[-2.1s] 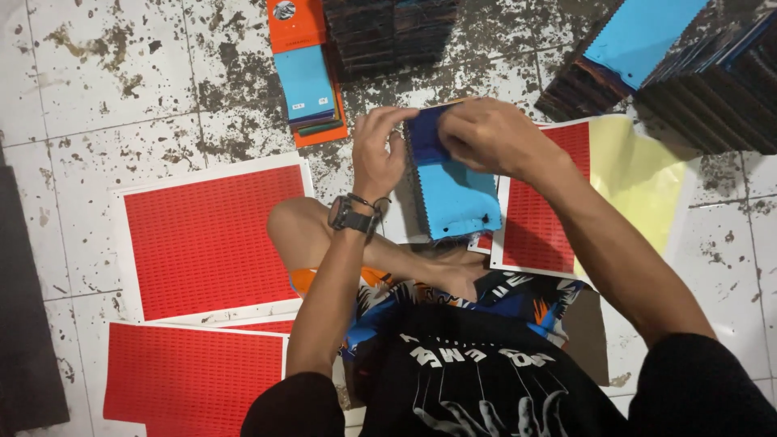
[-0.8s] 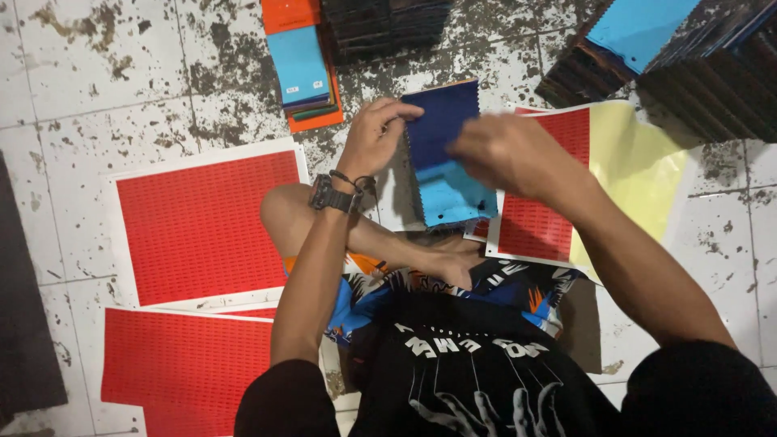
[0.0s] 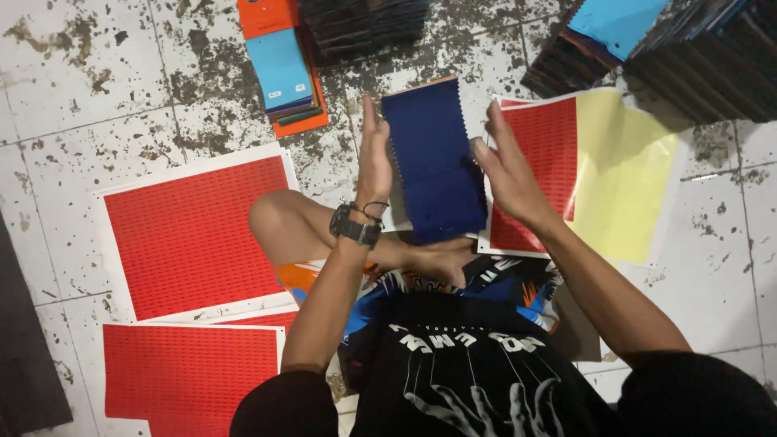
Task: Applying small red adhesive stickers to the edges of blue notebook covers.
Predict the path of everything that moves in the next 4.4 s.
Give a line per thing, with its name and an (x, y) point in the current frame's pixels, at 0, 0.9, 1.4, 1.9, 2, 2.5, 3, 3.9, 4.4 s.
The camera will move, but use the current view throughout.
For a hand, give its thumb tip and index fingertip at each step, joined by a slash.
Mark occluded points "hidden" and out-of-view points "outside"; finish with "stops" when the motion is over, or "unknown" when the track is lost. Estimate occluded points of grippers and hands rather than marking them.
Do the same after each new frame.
left hand: (381, 122)/(366, 97) (565, 221)/(589, 214) (570, 242)/(587, 220) (593, 239)/(592, 218) (589, 225)/(586, 218) (560, 233)/(592, 199) (587, 219)/(570, 174) (579, 218)/(583, 176) (593, 220)/(579, 152)
right hand: (474, 144)/(492, 101) (562, 223)/(587, 211) (565, 229)/(582, 227) (602, 239)/(600, 226) (595, 241)/(598, 220) (566, 223)/(575, 222) (583, 229)/(583, 217) (586, 213)/(591, 210) (608, 226)/(604, 214)

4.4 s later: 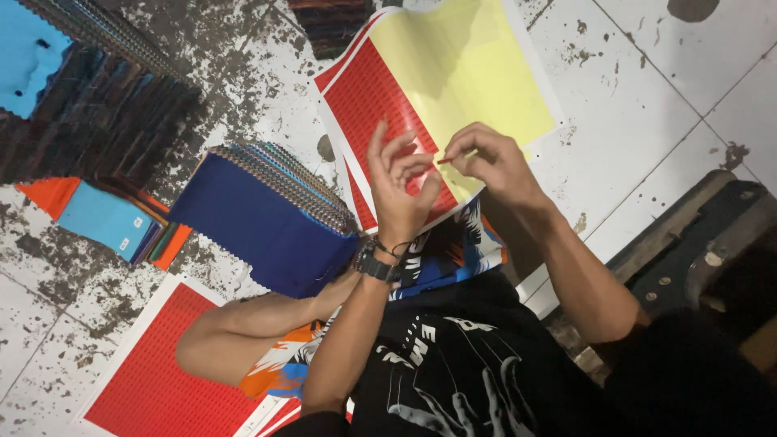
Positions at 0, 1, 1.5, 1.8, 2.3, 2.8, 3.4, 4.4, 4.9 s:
small red sticker: hidden hidden hidden hidden hidden hidden (431, 140) (193, 253) (186, 232)
left hand: (438, 173)/(380, 123) (437, 167)/(382, 122) (413, 151)/(375, 113) (418, 156)/(383, 113) (383, 139)/(348, 120) (405, 145)/(360, 101) (375, 100)/(339, 83) (126, 278)/(202, 242) (154, 279)/(151, 254)
right hand: (457, 166)/(447, 157) (436, 156)/(439, 147) (423, 150)/(438, 140) (427, 151)/(434, 148) (414, 174)/(417, 175) (418, 146)/(430, 136) (440, 139)/(441, 138) (215, 239)/(210, 232) (195, 231)/(197, 229)

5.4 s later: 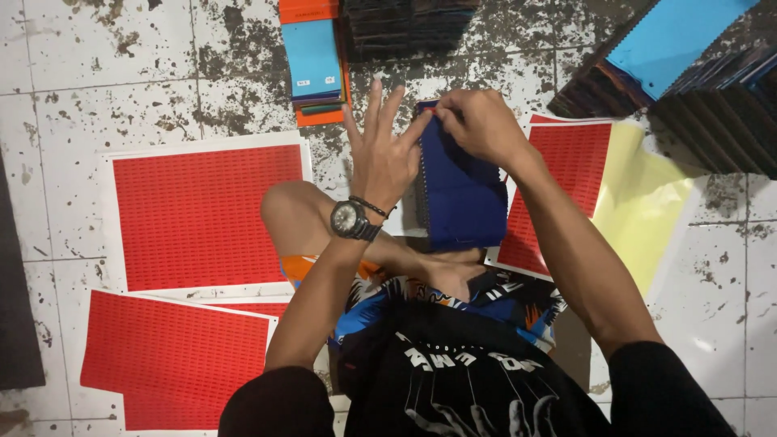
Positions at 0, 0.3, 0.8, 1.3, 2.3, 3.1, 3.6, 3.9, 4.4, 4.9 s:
small red sticker: hidden hidden hidden hidden hidden hidden (425, 125) (430, 112) (431, 110) hidden
left hand: (409, 144)/(428, 114) (412, 143)/(431, 111) (398, 132)/(408, 96) (400, 127)/(407, 87) (406, 129)/(427, 118) (404, 128)/(423, 101) (406, 126)/(410, 82) (391, 122)/(408, 101) (410, 128)/(426, 118) (385, 116)/(390, 85)
right hand: (441, 109)/(440, 119) (445, 114)/(443, 114) (443, 91)/(450, 107) (442, 155)/(441, 145) (436, 117)/(437, 117) (439, 104)/(455, 105) (435, 127)/(431, 124) (440, 119)/(435, 117) (446, 116)/(449, 108) (448, 113)/(458, 124)

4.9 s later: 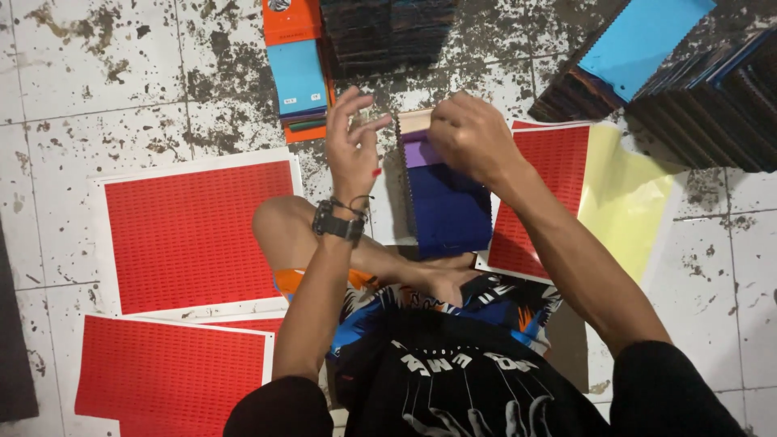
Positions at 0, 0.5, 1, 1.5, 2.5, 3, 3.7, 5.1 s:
small red sticker: hidden (406, 141) (410, 122) (408, 120) hidden hidden hidden hidden
small red sticker: hidden hidden hidden hidden (382, 146) (412, 139) (409, 125) hidden
small red sticker: (376, 172) (377, 173) hidden hidden (379, 161) (405, 153) hidden (415, 141)
left hand: (368, 130)/(371, 101) (385, 132)/(387, 94) (380, 140)/(398, 130) (386, 140)/(407, 122) (381, 108)/(390, 96) (412, 88)/(415, 77) (390, 144)/(405, 131) (374, 84)/(379, 75)
right hand: (429, 125)/(440, 135) (419, 148)/(414, 143) (421, 129)/(416, 131) (425, 111)/(427, 101) (431, 128)/(441, 137) (418, 144)/(414, 141) (420, 131)/(414, 127) (424, 141)/(421, 139)

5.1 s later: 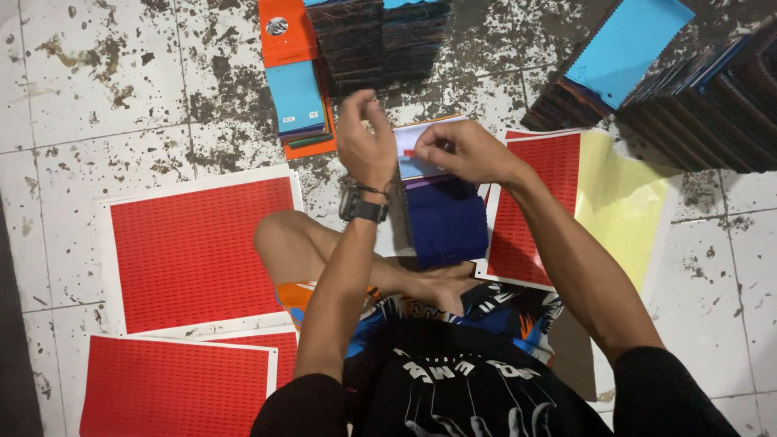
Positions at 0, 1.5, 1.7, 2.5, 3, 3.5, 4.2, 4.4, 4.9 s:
small red sticker: (408, 153) (406, 137) (405, 135) hidden hidden hidden hidden hidden hidden
left hand: (366, 101)/(370, 91) (388, 158)/(401, 145) (375, 156)/(391, 138) (386, 154)/(403, 144) (382, 158)/(407, 148) (392, 175)/(378, 146) (423, 198)/(386, 148) stops
right hand: (416, 152)/(413, 151) (429, 127)/(430, 127) (430, 124)/(438, 131) (435, 166)/(428, 138) (467, 245)/(461, 246) (493, 169)/(496, 133) (444, 191)/(470, 142) stops

